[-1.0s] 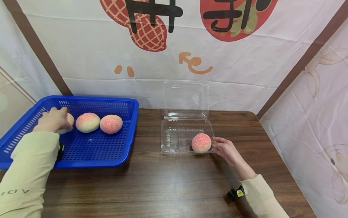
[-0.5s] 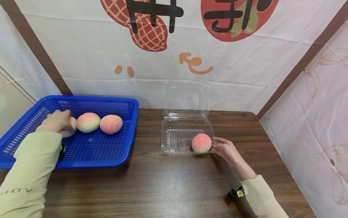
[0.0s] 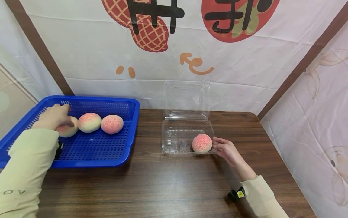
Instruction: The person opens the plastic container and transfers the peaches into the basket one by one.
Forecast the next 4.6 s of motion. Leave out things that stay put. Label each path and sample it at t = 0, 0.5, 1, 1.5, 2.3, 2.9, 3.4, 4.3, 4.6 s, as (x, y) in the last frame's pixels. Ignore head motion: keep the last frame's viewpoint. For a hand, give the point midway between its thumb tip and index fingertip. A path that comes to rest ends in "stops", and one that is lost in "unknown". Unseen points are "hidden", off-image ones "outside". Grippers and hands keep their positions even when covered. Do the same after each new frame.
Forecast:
left hand: (64, 118) (68, 114) (77, 109) (84, 107) (97, 105) (105, 106) (112, 106) (122, 109) (126, 109)

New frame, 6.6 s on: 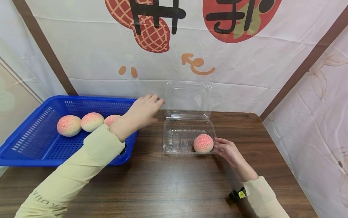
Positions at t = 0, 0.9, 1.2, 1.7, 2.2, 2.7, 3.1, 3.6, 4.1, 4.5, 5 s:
left hand: (153, 111) (164, 115) (168, 118) (172, 121) (175, 126) (180, 132) (183, 134) (186, 137) (190, 139) (193, 140) (196, 141)

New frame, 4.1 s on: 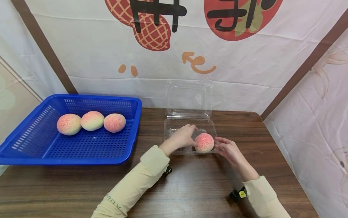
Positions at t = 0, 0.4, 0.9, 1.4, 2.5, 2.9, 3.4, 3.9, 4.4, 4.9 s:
pink and cream peach: (204, 143) (204, 143) (204, 143) (205, 143) (201, 141) (196, 141) (193, 140) (193, 137) (192, 134) (191, 131)
left hand: (191, 138) (194, 139) (196, 140) (199, 141) (198, 140) (194, 140) (191, 141) (190, 139) (189, 136) (188, 132)

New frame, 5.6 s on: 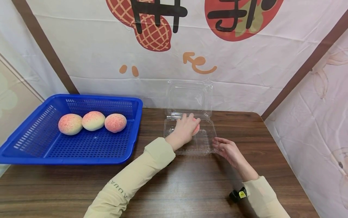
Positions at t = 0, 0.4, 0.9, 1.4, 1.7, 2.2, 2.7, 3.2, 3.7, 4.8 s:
pink and cream peach: (191, 127) (189, 125) (188, 123) (186, 122) (184, 121) (181, 118) (178, 116) (171, 115) (165, 113) (149, 113)
left hand: (187, 128) (185, 127) (183, 124) (181, 122) (180, 121) (177, 118) (173, 117) (168, 116) (163, 116) (146, 115)

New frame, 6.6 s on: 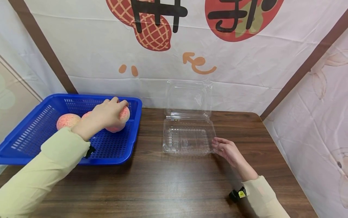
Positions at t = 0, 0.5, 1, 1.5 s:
pink and cream peach: (120, 114) (119, 119) (120, 124) (121, 130)
left hand: (120, 112) (117, 118) (117, 125) (117, 132)

